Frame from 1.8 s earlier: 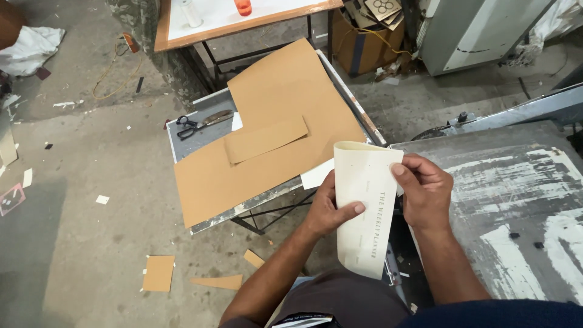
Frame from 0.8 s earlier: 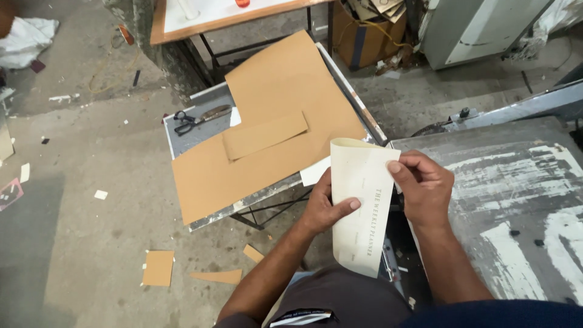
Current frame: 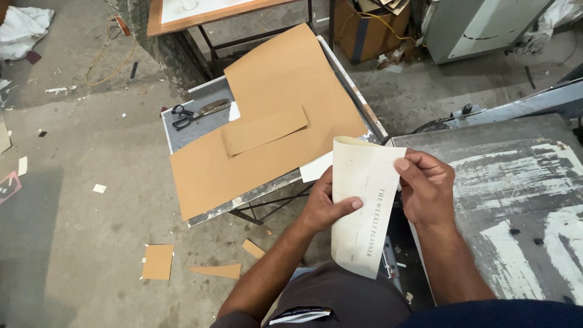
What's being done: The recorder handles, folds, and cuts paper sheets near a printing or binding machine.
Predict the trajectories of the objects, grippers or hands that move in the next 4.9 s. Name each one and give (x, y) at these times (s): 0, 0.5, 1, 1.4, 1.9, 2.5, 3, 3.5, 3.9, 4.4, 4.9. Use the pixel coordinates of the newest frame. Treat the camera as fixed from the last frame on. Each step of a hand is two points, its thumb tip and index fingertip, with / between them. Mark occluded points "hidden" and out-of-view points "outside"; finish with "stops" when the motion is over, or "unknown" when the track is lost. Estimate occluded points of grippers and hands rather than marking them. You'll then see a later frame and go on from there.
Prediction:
cream printed planner sheet: (363, 204) (396, 196) (413, 200) (418, 203) (415, 202) (448, 156) (495, 115) (540, 193) (563, 232) (505, 217) (474, 256)
left hand: (359, 203)/(356, 166) (352, 180)/(341, 135) (368, 180)/(369, 176) (370, 179)/(368, 182) (361, 185)/(368, 186) (383, 115)/(386, 104) (373, 173)/(370, 166) (428, 225)/(425, 158) (458, 240)/(465, 179) (472, 252)/(493, 200) (473, 241)/(490, 218)
right hand: (402, 162)/(396, 161) (386, 169)/(389, 164) (386, 176)/(380, 165) (388, 178)/(390, 167) (390, 183)/(384, 172) (429, 116)/(429, 108) (441, 156)/(453, 159) (454, 216)/(451, 213) (474, 227)/(473, 224) (468, 244)/(501, 229) (503, 262)/(522, 256)

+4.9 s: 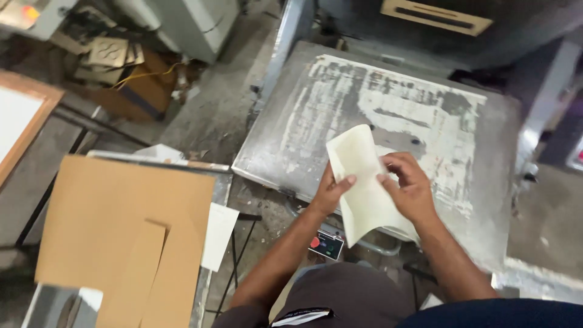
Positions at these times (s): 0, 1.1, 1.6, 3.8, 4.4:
cream printed planner sheet: (366, 190) (506, 248) (534, 273) (458, 171) (428, 195)
green utility knife: hidden outside outside hidden (453, 209)
left hand: (355, 180)/(348, 150) (477, 219)/(478, 217) (532, 245)/(534, 245) (432, 141)/(443, 120) (417, 173)/(430, 149)
right hand: (381, 177)/(383, 162) (502, 298)/(521, 289) outside unknown

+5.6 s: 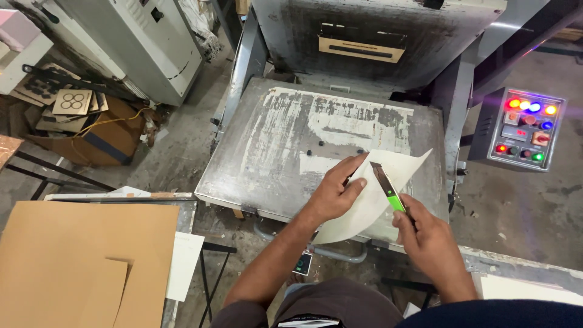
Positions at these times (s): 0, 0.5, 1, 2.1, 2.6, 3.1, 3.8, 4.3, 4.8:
cream printed planner sheet: (372, 193) (378, 190) (381, 203) (372, 208) (384, 211) (412, 218) stops
green utility knife: (394, 200) (400, 215) (401, 205) (396, 210) (413, 228) (426, 246) (423, 244) stops
left hand: (363, 181)/(368, 155) (362, 182)/(369, 161) (362, 184)/(369, 162) (362, 188)/(369, 164) (386, 187)/(387, 181) (398, 193)/(399, 186) (397, 193)/(396, 186) (404, 195)/(406, 187) (400, 194)/(400, 188)
right hand: (398, 217)/(400, 196) (406, 215)/(391, 204) (403, 217)/(401, 195) (394, 221)/(401, 199) (419, 245)/(426, 223) (431, 264)/(439, 241) (427, 261)/(436, 239) stops

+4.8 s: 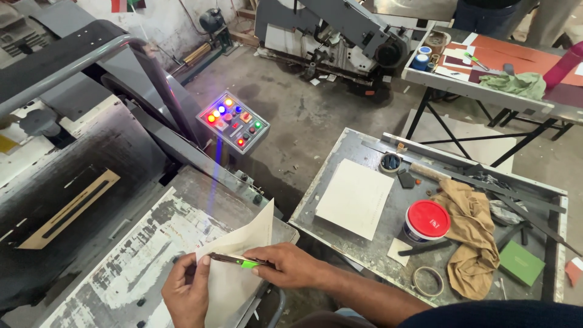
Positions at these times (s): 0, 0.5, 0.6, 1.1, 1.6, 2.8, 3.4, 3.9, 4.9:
cream printed planner sheet: (237, 255) (237, 256) (236, 256) (235, 257) (239, 248) (234, 254) (227, 250) (222, 249) (187, 232)
green utility knife: (248, 263) (249, 264) (249, 264) (248, 265) (261, 249) (276, 192) (265, 195) (263, 192) (202, 173)
left hand: (206, 260)/(203, 255) (208, 259)/(206, 253) (207, 260)/(205, 254) (207, 260)/(204, 257) (218, 245)/(218, 243) (190, 262)/(195, 255) (186, 280)/(186, 278) (176, 290)/(180, 292) (186, 297)/(200, 286)
right hand: (257, 272)/(243, 257) (257, 273)/(243, 257) (257, 273)/(243, 257) (256, 272)/(243, 257) (272, 260)/(258, 248) (266, 204)/(264, 183) (253, 209)/(252, 193) (250, 208)/(252, 193) (195, 180)/(192, 179)

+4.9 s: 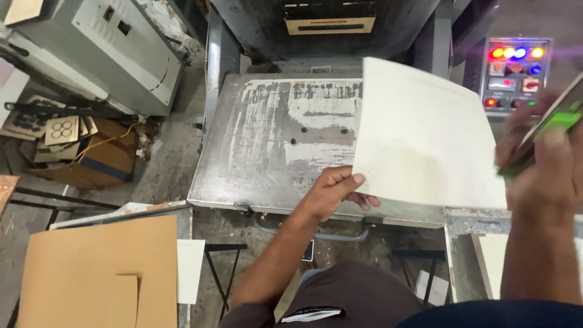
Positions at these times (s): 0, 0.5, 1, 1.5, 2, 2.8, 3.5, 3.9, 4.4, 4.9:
cream printed planner sheet: (421, 141) (355, 149) (355, 149) (360, 154) (351, 155) (347, 157) (344, 150) (344, 154) (320, 155) (270, 156)
green utility knife: (551, 128) (437, 226) (433, 243) (448, 241) (426, 240) (427, 237) (423, 235) (418, 233) (395, 225) (343, 217)
left hand: (362, 177)/(374, 183) (364, 177)/(371, 169) (369, 179)/(373, 171) (370, 180)/(369, 171) (376, 186)/(368, 171) (375, 188)/(368, 173) (374, 189)/(370, 169) (365, 187)/(359, 166) (345, 185)/(339, 166) (304, 185)/(298, 171)
right hand: (535, 127)/(525, 119) (454, 229)/(441, 202) (449, 262)/(438, 216) (473, 282)/(439, 229) (417, 235)/(414, 203) (417, 231)/(415, 201) (406, 223)/(409, 197) (405, 226)/(403, 198) (380, 219)/(380, 191) (325, 210)/(325, 188)

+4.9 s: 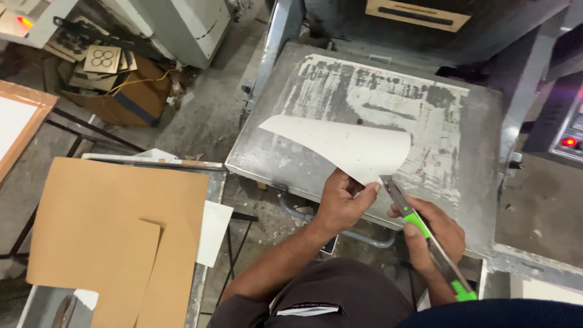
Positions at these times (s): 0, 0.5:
cream printed planner sheet: (346, 146) (318, 147)
green utility knife: (424, 234) (409, 203)
left hand: (377, 186)/(375, 169) (338, 179)/(335, 164)
right hand: (405, 222)/(407, 197) (411, 196)/(390, 181)

